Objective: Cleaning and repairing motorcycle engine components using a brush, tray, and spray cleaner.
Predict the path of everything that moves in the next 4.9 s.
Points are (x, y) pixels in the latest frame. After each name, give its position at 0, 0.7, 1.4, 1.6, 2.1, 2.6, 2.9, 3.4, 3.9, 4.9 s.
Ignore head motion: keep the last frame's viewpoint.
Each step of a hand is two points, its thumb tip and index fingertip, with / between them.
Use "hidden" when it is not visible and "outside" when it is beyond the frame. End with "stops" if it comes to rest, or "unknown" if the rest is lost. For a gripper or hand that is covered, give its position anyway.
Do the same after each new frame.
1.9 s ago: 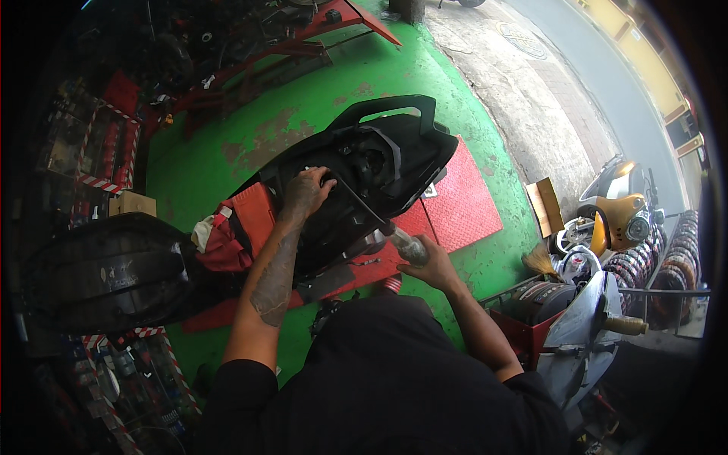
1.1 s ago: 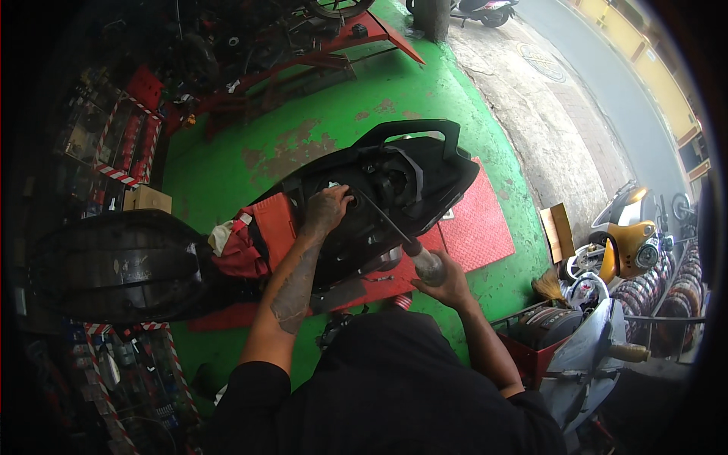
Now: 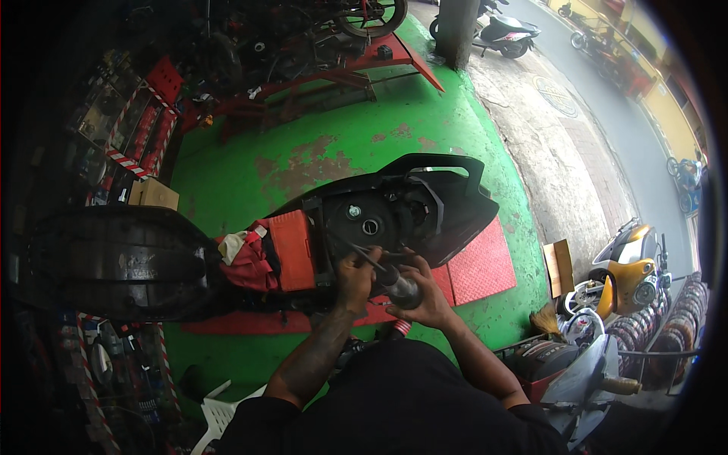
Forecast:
clear greenish plastic bottle: (402, 290) (487, 301) (481, 299) (476, 299) (471, 297) (467, 290) (467, 285) (460, 286) (464, 286) (453, 284)
black cap with rubber hose: (386, 274) (493, 278) (483, 274) (478, 276) (470, 272) (466, 265) (464, 260) (458, 262) (462, 260) (451, 261)
round metal fuel cap: (354, 212) (355, 208) (357, 214) (365, 217) (365, 225) (362, 222) (368, 223) (370, 224) (369, 228) hidden
left hand: (375, 251)/(378, 248) (356, 217)/(351, 199) (360, 223)/(351, 208) (366, 226)/(362, 210) (373, 239)/(368, 215) (373, 235)/(365, 210) (383, 228)/(365, 212) (381, 228)/(368, 213) (383, 230)/(365, 213) (363, 240)/(358, 222)
right hand: (391, 309)/(399, 275) (460, 308)/(481, 288) (457, 308)/(476, 287) (454, 309)/(472, 288) (449, 308)/(469, 285) (446, 303)/(466, 282) (445, 300)/(466, 279) (440, 300)/(458, 280) (443, 298)/(464, 277) (430, 301)/(448, 275)

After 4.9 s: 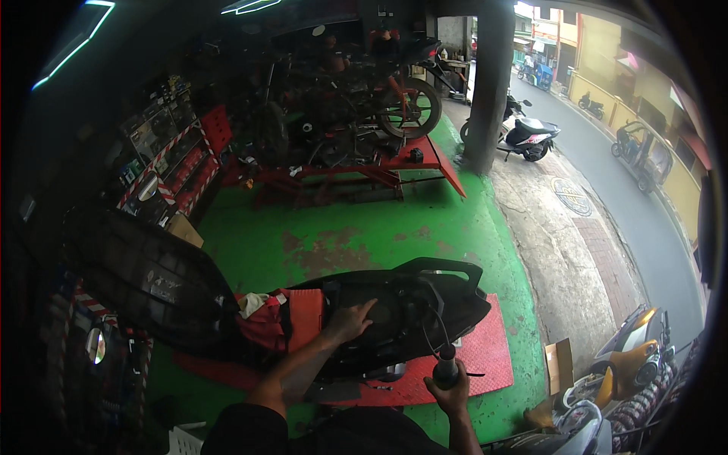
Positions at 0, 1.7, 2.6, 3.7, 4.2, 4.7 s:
clear greenish plastic bottle: (446, 371) (375, 406) (441, 423) (436, 434) (453, 430) (466, 425)
black cap with rubber hose: (447, 350) (366, 384) (441, 403) (437, 421) (456, 418) (468, 414)
black hinged scooter seat: (150, 279) (205, 242) (355, 301) (337, 306) (339, 303) (345, 300)
left hand: (374, 323)/(372, 307) (211, 225)/(189, 193) (410, 337)/(427, 304) (408, 325)/(411, 307) (416, 337)/(438, 301) (418, 336)/(429, 304)
right hand: (423, 382)/(443, 363) (359, 413)/(383, 395) (420, 422)/(449, 413) (414, 432)/(442, 422) (433, 429)/(458, 419) (446, 425)/(471, 416)

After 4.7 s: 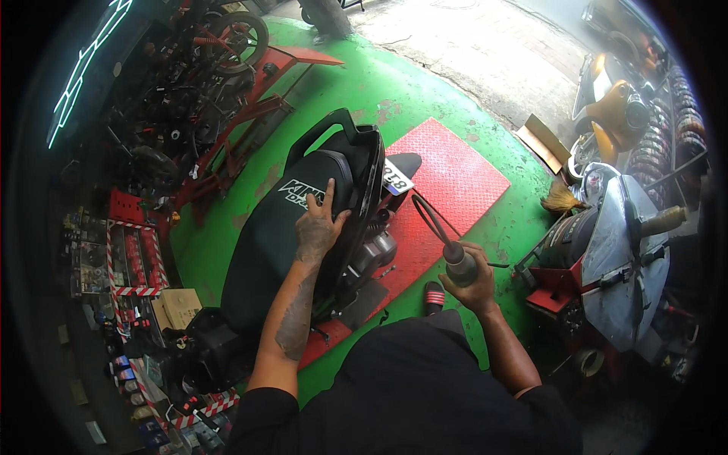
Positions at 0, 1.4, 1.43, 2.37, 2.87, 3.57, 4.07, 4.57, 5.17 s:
clear greenish plastic bottle: (461, 265) (308, 394) (304, 395) (284, 437) (292, 401) (295, 360) (293, 361) (311, 361) (310, 367)
black cap with rubber hose: (453, 251) (302, 384) (299, 385) (269, 437) (273, 408) (293, 370) (289, 363) (298, 362) (294, 369)
black hinged scooter seat: (279, 237) (255, 169) stops
left hand: (348, 215)/(330, 180) (316, 415)/(316, 410) (311, 414)/(311, 409) (271, 452)/(272, 445) (280, 401)/(281, 406) (297, 363)/(294, 366) (294, 358)/(292, 359) (305, 363)/(308, 362) (301, 365)/(304, 366)
right hand: (441, 277)/(457, 252) (302, 400)/(297, 380) (300, 404)/(295, 384) (300, 443)/(289, 425) (310, 408)/(293, 390) (411, 374)/(414, 371) (370, 372)/(374, 368) (321, 364)/(309, 349) (321, 369)/(309, 356)

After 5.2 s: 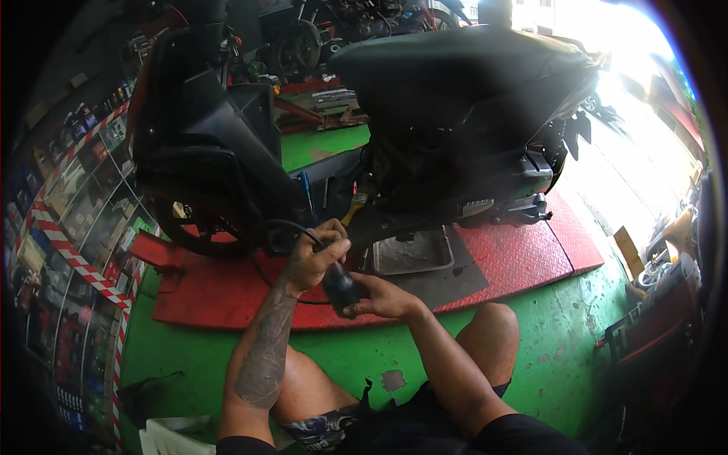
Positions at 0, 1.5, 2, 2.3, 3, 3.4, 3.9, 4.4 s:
clear greenish plastic bottle: (339, 284) (327, 269) (328, 272) (330, 266) (335, 222) (376, 235) (360, 243) (361, 247)
black cap with rubber hose: (320, 247) (311, 224) (300, 227) (300, 227) (272, 295) hidden hidden hidden
small black bottle cap: hidden hidden hidden hidden hidden hidden (345, 213) (333, 223)
left hand: (350, 243)/(342, 261) (330, 235)/(327, 249) (329, 233)/(326, 248) (326, 230)/(324, 245) (289, 307)/(281, 310) (299, 290)/(294, 274) (345, 224)/(349, 209) (342, 228)/(338, 223)
right hand: (345, 313)/(338, 279) (329, 294)/(324, 260) (336, 298)/(327, 267) (323, 289)/(334, 261) (330, 244)/(343, 214) (372, 260)/(377, 227) (369, 268)/(368, 237) (375, 274)/(371, 240)

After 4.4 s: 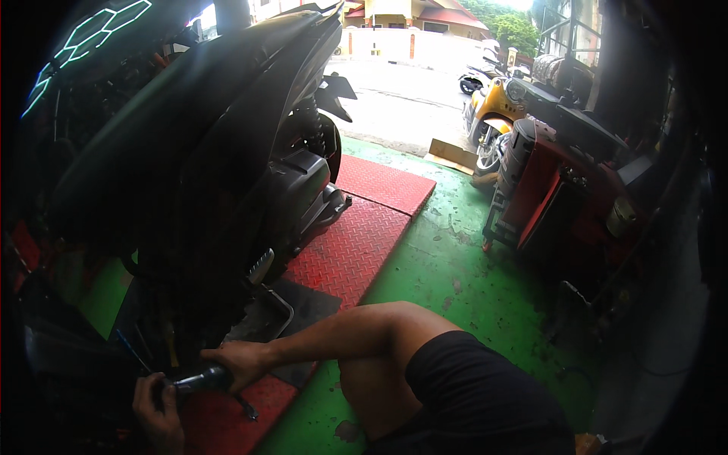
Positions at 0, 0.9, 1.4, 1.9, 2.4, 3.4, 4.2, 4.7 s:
clear greenish plastic bottle: (202, 381) (215, 380) (215, 379) (219, 379) (231, 377) (212, 363) (198, 373) (176, 361)
small black bottle cap: (162, 389) (179, 393) (176, 393) (181, 392) (188, 392) (178, 314) (169, 333) (164, 328)
left hand: (171, 389)/(166, 383) (188, 390)/(187, 392) (186, 388)/(187, 391) (194, 394)/(185, 388) (202, 395)/(190, 382) (189, 327)/(188, 322) (175, 348)/(175, 333) (171, 342)/(168, 327)
right hand: (234, 395)/(205, 366) (242, 388)/(219, 362) (242, 387)/(218, 361) (249, 385)/(221, 360) (262, 390)/(232, 367) (245, 383)/(211, 359) (228, 405)/(222, 390) (366, 323)/(370, 327)

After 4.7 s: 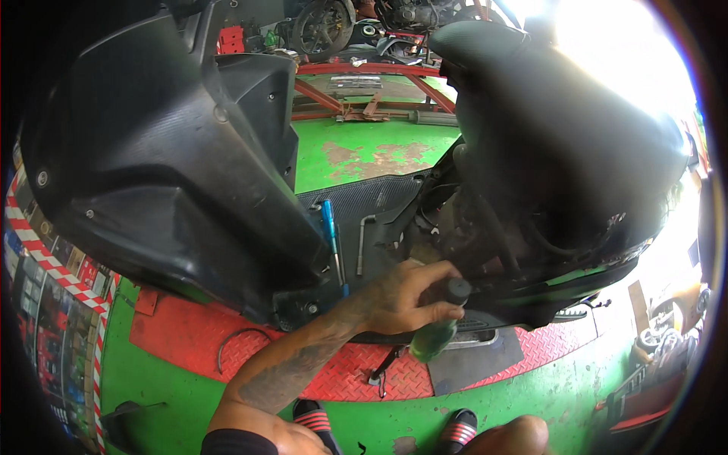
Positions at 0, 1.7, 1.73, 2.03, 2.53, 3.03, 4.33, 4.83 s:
clear greenish plastic bottle: (436, 332) (482, 326) (476, 331) (460, 343) (442, 291) (441, 275) (566, 268) (550, 237)
small black bottle cap: (457, 290) (518, 255) (510, 260) (477, 272) (486, 237) hidden hidden hidden
yellow-handled paintbrush: (411, 280) (411, 280) (411, 280) (417, 264) (418, 221) (418, 171) (416, 196) (442, 211)
left hand: (461, 315)/(457, 289) (428, 280)/(414, 250) (413, 296)/(401, 262) (394, 294)/(389, 261) (422, 265)/(420, 256) (433, 167)/(427, 172) (412, 195)/(408, 185) (446, 224)/(449, 210)
right hand: (527, 394)/(521, 397) (471, 363)/(473, 319) (469, 363)/(470, 321) (458, 362)/(449, 340) (472, 267)/(427, 280) (477, 253)/(417, 261) (568, 297)/(567, 268) (559, 252)/(565, 229)

